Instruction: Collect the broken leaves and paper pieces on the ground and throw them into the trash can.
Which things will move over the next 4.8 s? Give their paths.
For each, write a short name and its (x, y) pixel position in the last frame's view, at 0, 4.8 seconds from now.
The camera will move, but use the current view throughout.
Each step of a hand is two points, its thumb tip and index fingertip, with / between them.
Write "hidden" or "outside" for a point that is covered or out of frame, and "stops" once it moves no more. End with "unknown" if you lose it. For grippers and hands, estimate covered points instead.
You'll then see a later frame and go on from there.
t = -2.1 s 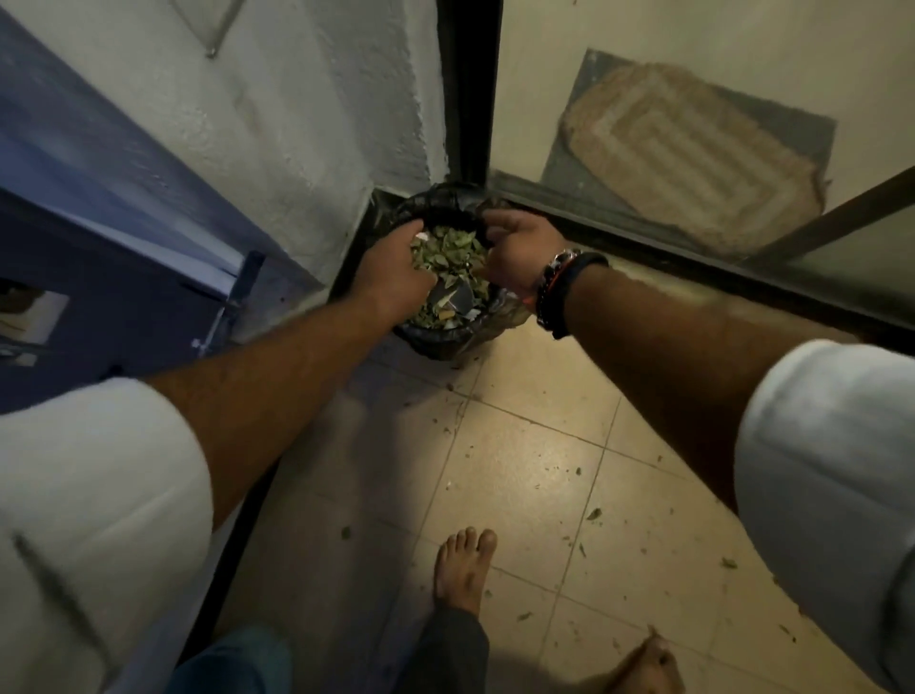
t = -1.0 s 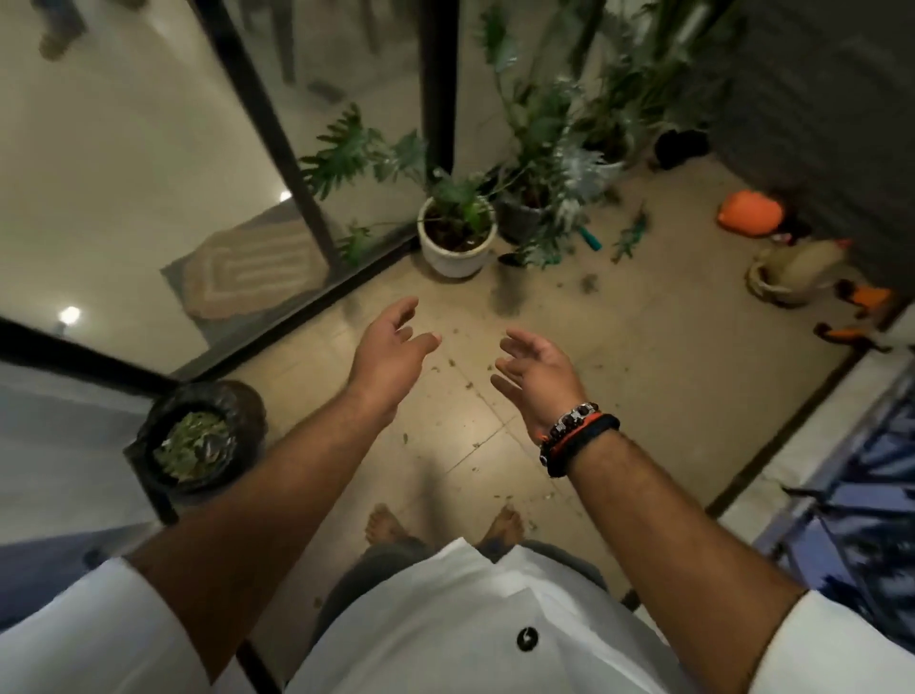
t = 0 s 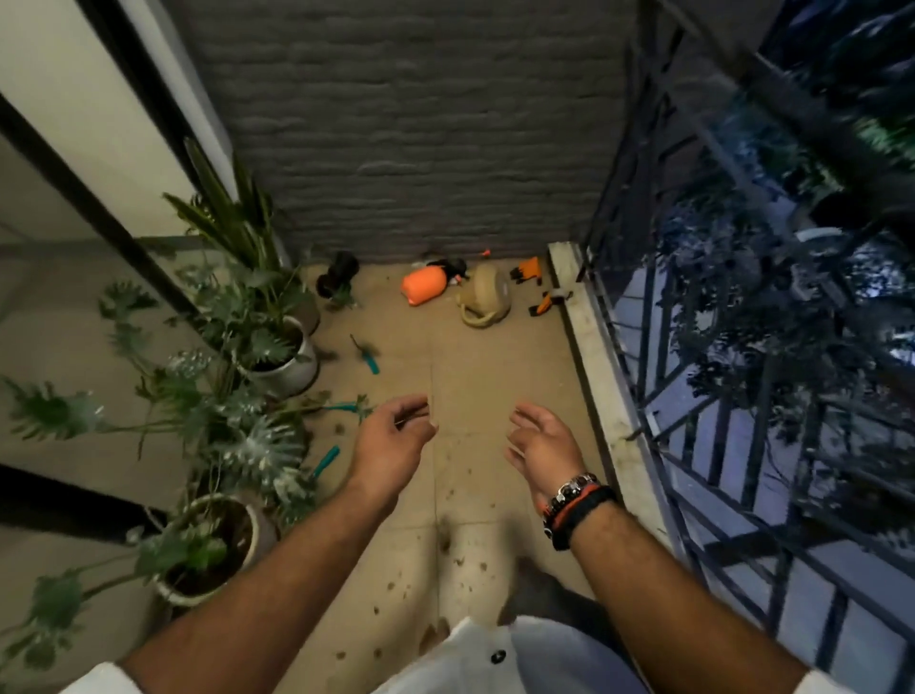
left hand: (436, 419)/(432, 393) (451, 293)/(450, 295)
right hand: (514, 434)/(514, 403) (525, 280)/(527, 281)

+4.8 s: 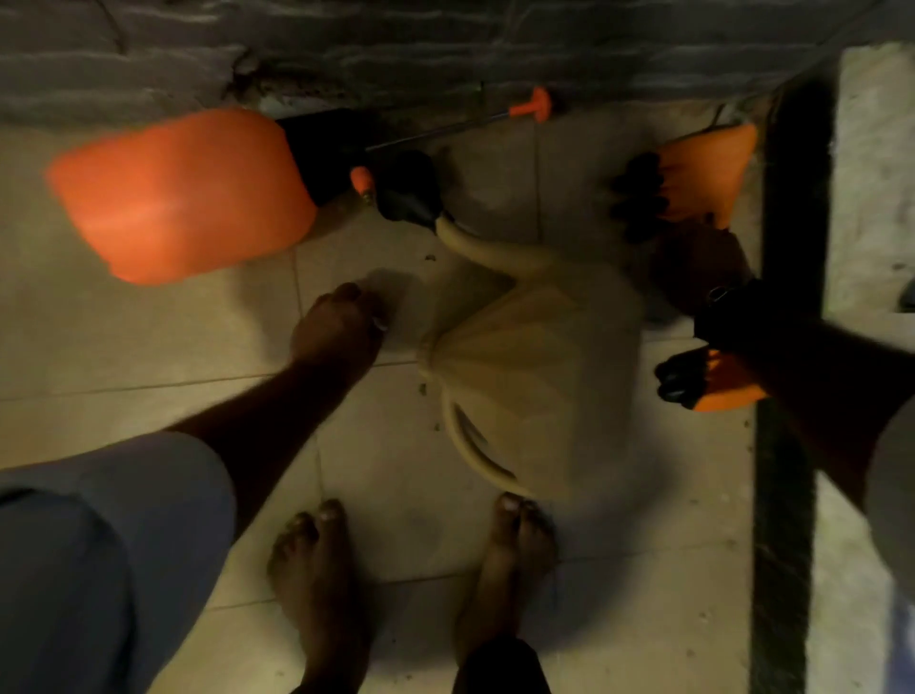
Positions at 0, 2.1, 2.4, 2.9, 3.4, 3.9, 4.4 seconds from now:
left hand: (387, 324)/(382, 312) (228, 658)/(228, 645) unknown
right hand: (678, 247)/(680, 247) (681, 579)/(661, 580) unknown

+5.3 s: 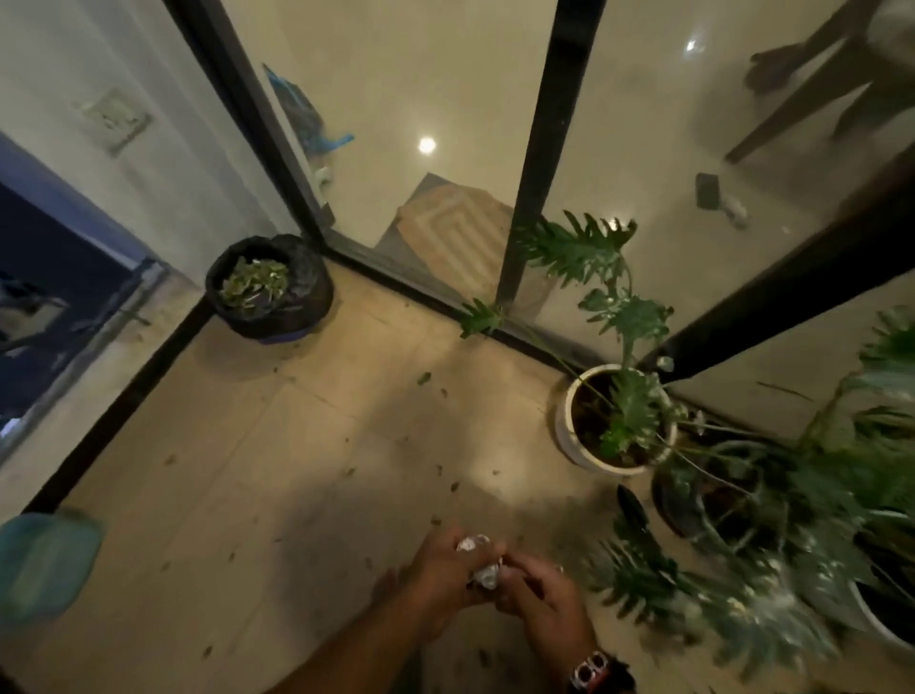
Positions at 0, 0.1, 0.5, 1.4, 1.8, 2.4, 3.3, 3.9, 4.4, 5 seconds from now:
left hand: (507, 547)/(494, 552) (481, 516)/(469, 514) (423, 418)/(425, 410) (444, 394)/(445, 384) (440, 397)/(438, 391) (419, 418)/(415, 415) (354, 472)/(353, 471) (431, 483)/(432, 477) (494, 468)/(494, 467) (465, 527)/(465, 526)
right hand: (497, 572)/(483, 554) (486, 528)/(479, 516) (487, 479)/(490, 470) (494, 486)/(499, 478) (493, 489)/(499, 480) (456, 481)/(453, 483) (438, 501)/(438, 502) (434, 516)/(430, 515) (530, 534)/(528, 530) (563, 547)/(564, 544)

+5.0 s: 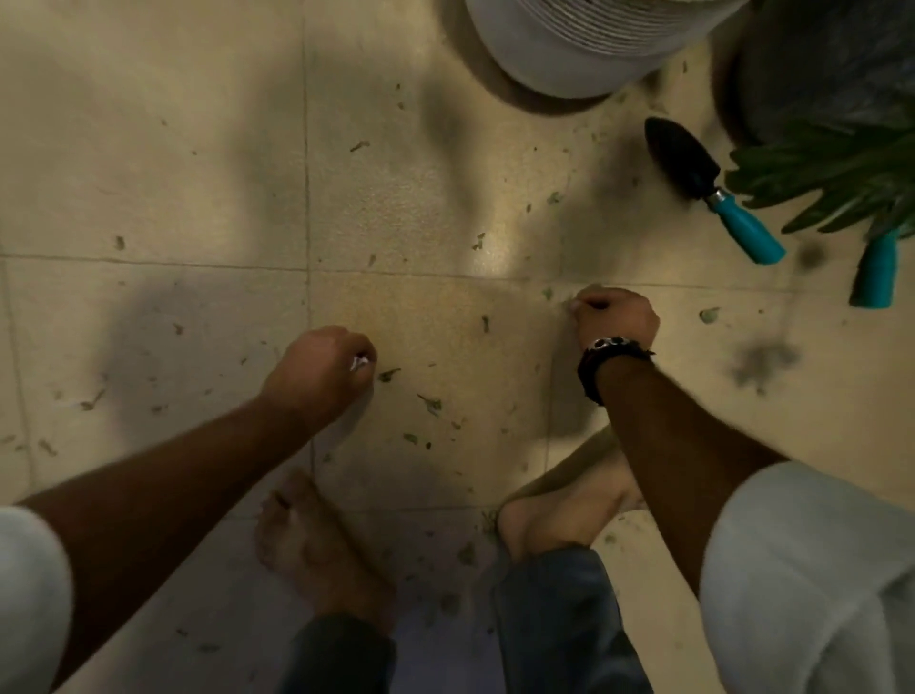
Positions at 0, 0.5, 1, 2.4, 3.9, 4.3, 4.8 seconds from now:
left hand: (369, 364)/(370, 360) (394, 375)/(390, 372) (431, 389)/(424, 383) (435, 523)/(437, 513) (452, 633)/(435, 621) (458, 622)/(464, 598) (437, 627)/(434, 612)
right hand: (578, 299)/(576, 294) (576, 301)/(560, 299) (729, 325)/(729, 323) (499, 531)/(492, 524) (593, 532)/(582, 525) (598, 527)/(583, 510) (485, 638)/(477, 626)

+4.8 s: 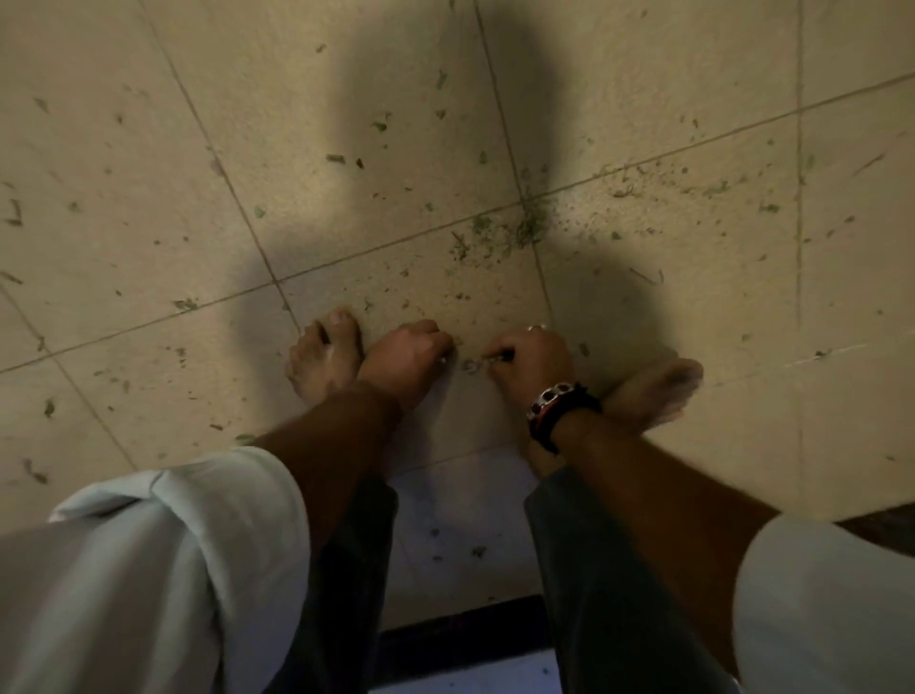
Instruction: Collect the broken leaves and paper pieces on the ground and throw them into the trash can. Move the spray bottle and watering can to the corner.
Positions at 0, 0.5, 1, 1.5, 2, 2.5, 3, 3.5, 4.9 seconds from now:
left hand: (442, 365)/(440, 357) (438, 356)/(442, 350) (435, 358)/(439, 353) (356, 375)/(368, 350) unknown
right hand: (495, 361)/(485, 355) (473, 377)/(463, 370) (474, 369)/(463, 365) (386, 378)/(372, 377) unknown

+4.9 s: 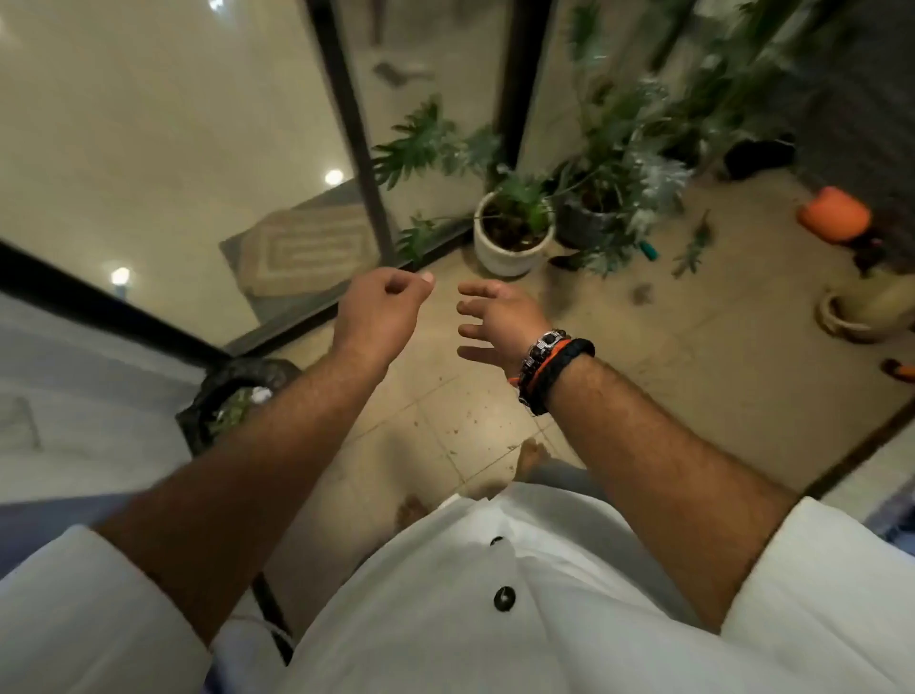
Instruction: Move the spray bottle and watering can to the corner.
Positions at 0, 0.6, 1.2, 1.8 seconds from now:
left hand: (430, 267)/(428, 279) (904, 207)/(880, 218) outside outside
right hand: (466, 305)/(453, 287) outside outside outside

